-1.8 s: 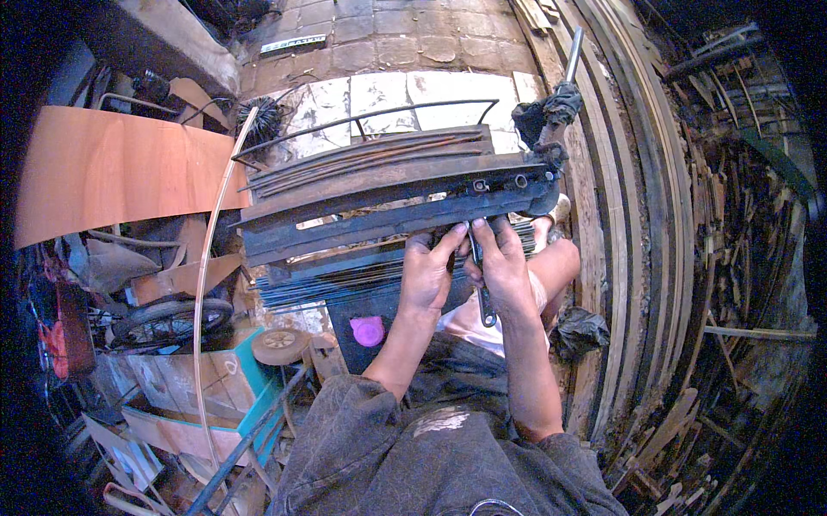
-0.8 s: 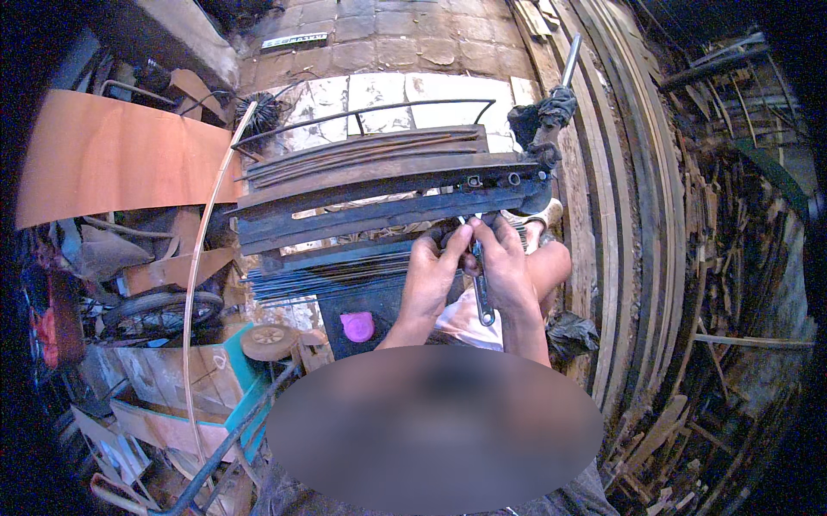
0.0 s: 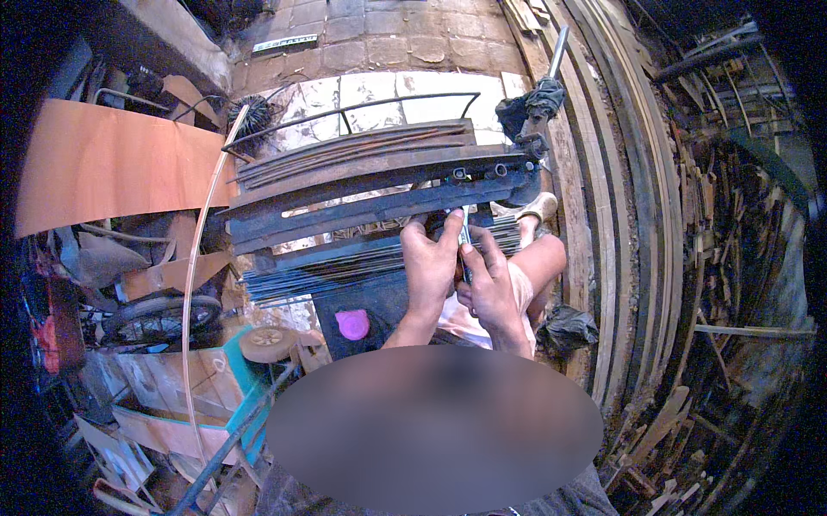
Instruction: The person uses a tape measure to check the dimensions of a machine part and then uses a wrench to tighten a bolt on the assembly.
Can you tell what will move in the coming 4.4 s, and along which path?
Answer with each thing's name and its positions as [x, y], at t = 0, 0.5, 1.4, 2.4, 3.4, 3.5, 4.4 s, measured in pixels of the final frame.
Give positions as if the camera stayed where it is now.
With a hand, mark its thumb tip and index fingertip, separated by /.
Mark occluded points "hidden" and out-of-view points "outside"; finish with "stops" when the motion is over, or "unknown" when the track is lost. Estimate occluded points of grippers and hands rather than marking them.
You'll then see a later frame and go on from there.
silver adjustable wrench: [465, 252] [464, 254] [459, 250] [455, 250] [346, 238] [344, 237] [339, 236]
left hand: [457, 211]/[457, 214] [459, 215]/[460, 217] [453, 211]/[454, 217] [452, 212]/[454, 216] [312, 269]/[312, 249] [314, 267]/[313, 248] [316, 248]/[315, 236]
right hand: [465, 245]/[460, 232] [465, 249]/[460, 235] [458, 255]/[454, 238] [450, 263]/[437, 272] [359, 227]/[345, 219] [359, 227]/[346, 219] [354, 219]/[350, 213]

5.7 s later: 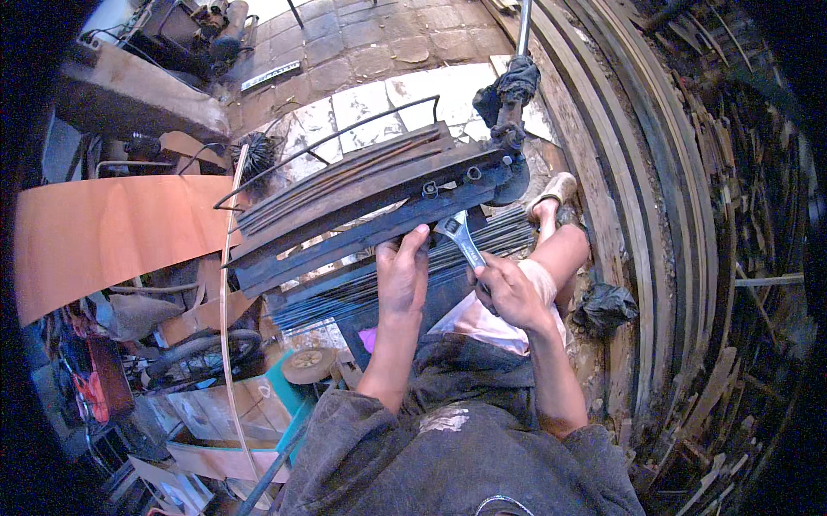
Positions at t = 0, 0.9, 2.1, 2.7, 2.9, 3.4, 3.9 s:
silver adjustable wrench: [468, 248] [481, 236] [475, 223] [414, 260] [434, 257] [424, 249] [429, 248]
left hand: [421, 227]/[412, 210] [413, 236]/[408, 216] [412, 232]/[409, 211] [389, 279]/[375, 248] [387, 287]/[380, 265] [413, 201]/[430, 177] [418, 196]/[435, 178]
right hand: [479, 268]/[476, 285] [492, 247]/[497, 262] [486, 232]/[493, 244] [412, 271]/[396, 286] [434, 266]/[420, 288] [423, 261]/[410, 279] [430, 255]/[415, 272]

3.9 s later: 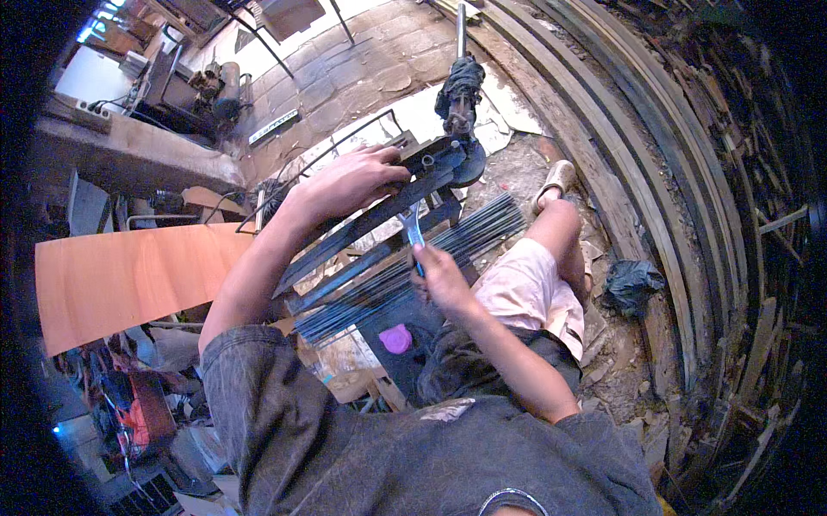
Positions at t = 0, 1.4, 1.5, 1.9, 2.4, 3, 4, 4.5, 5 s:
silver adjustable wrench: [415, 239] [431, 319] [461, 281] [449, 218] [430, 215] [441, 242] [410, 230] [431, 217] [440, 221]
left hand: [392, 194]/[405, 177] [387, 198]/[396, 181] [398, 202]/[400, 179] [394, 194]/[392, 176] stops
right hand: [416, 244]/[409, 263] [453, 334]/[458, 335] [472, 311]/[476, 310] [459, 248]/[463, 225] [441, 247]/[441, 210] [450, 264]/[446, 245] [412, 237]/[409, 224] [432, 223]/[430, 211] [443, 227]/[440, 214]

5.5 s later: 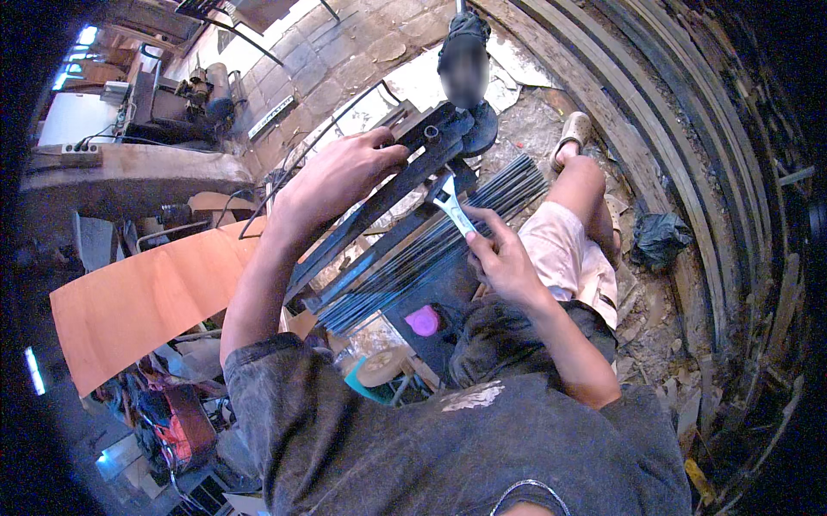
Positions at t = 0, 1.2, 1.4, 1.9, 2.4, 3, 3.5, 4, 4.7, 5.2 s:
silver adjustable wrench: [459, 217] [456, 216] [426, 227] [456, 166] [428, 102] [460, 94] [450, 129] [419, 138] [436, 211] [500, 234]
left hand: [391, 173]/[402, 156] [398, 172]/[404, 153] [399, 169]/[405, 150] [393, 249]/[388, 243] [420, 215]/[401, 196] [413, 222]/[398, 202] [399, 234]/[398, 219] [386, 244]/[392, 224] [397, 237]/[390, 214] [426, 190]/[427, 182]
right hand: [466, 237]/[461, 214] [440, 241]/[442, 210] [386, 253]/[407, 218] [463, 232]/[452, 202] [481, 206]/[461, 174] [486, 194]/[462, 181] [471, 241]/[456, 199] [416, 264]/[424, 229] [449, 291]/[441, 291] [523, 265]/[517, 256]

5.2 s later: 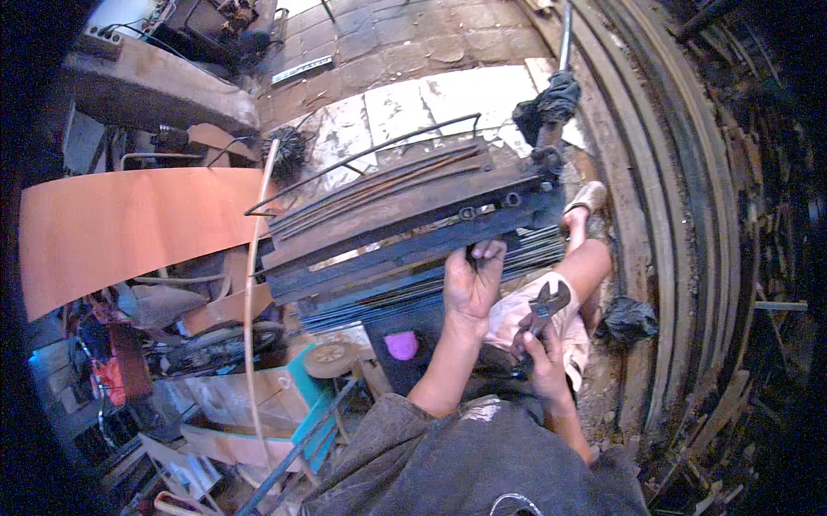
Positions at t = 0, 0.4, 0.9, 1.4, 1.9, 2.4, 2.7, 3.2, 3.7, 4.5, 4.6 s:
silver adjustable wrench: [538, 324] [566, 380] [587, 423] [589, 427] [596, 405] [444, 355] [420, 311] [435, 317] stops
pink tape measure: [402, 344] [402, 344] [402, 344] [402, 344] [402, 344] [402, 344] [402, 344] [408, 339] [479, 372] [534, 387] [534, 384]
left hand: [462, 234]/[465, 225] [486, 254]/[506, 260] [444, 207]/[457, 188] [453, 206]/[466, 188] [440, 211]/[449, 199] [426, 229]/[428, 206] [416, 223]/[432, 204] [375, 332]/[345, 305] [437, 340]/[436, 318] [515, 355]/[507, 347] [515, 355]/[506, 347]
right hand: [526, 334]/[522, 323] [548, 370]/[548, 357] [568, 401]/[572, 392] [574, 408]/[577, 398] [573, 390]/[573, 381] [439, 337]/[434, 325] [410, 299]/[408, 293] [390, 339]/[393, 322] [467, 366]/[468, 319] [505, 393]/[529, 346] [504, 393]/[525, 345]

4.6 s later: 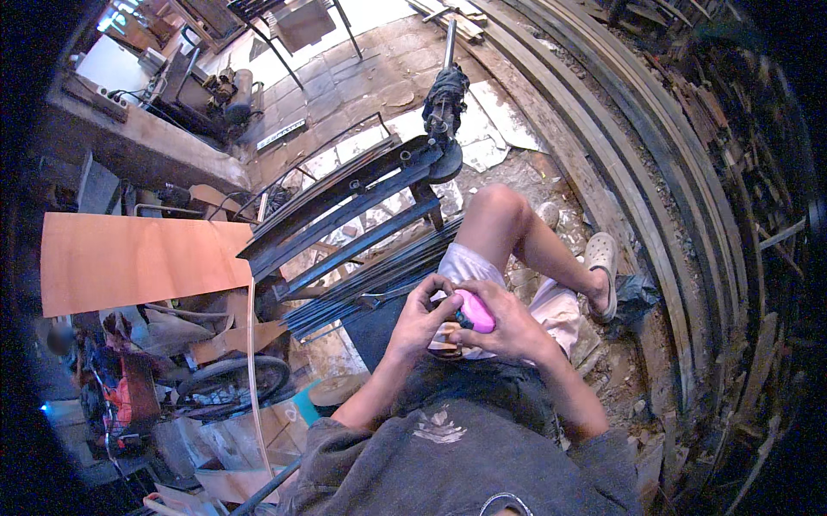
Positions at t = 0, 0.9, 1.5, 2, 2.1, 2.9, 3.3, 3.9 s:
pink tape measure: [473, 311] [547, 118] [548, 107] [546, 107] [549, 106] [474, 147] [468, 150] [466, 150]
left hand: [460, 299]/[452, 297] [350, 196]/[337, 194] [357, 196]/[345, 197] [358, 192]/[344, 197] stops
right hand: [457, 338]/[465, 286] [538, 128]/[543, 104] [537, 115]/[540, 92] [533, 114]/[539, 91] [537, 114]/[544, 94] [533, 108]/[540, 93] stops

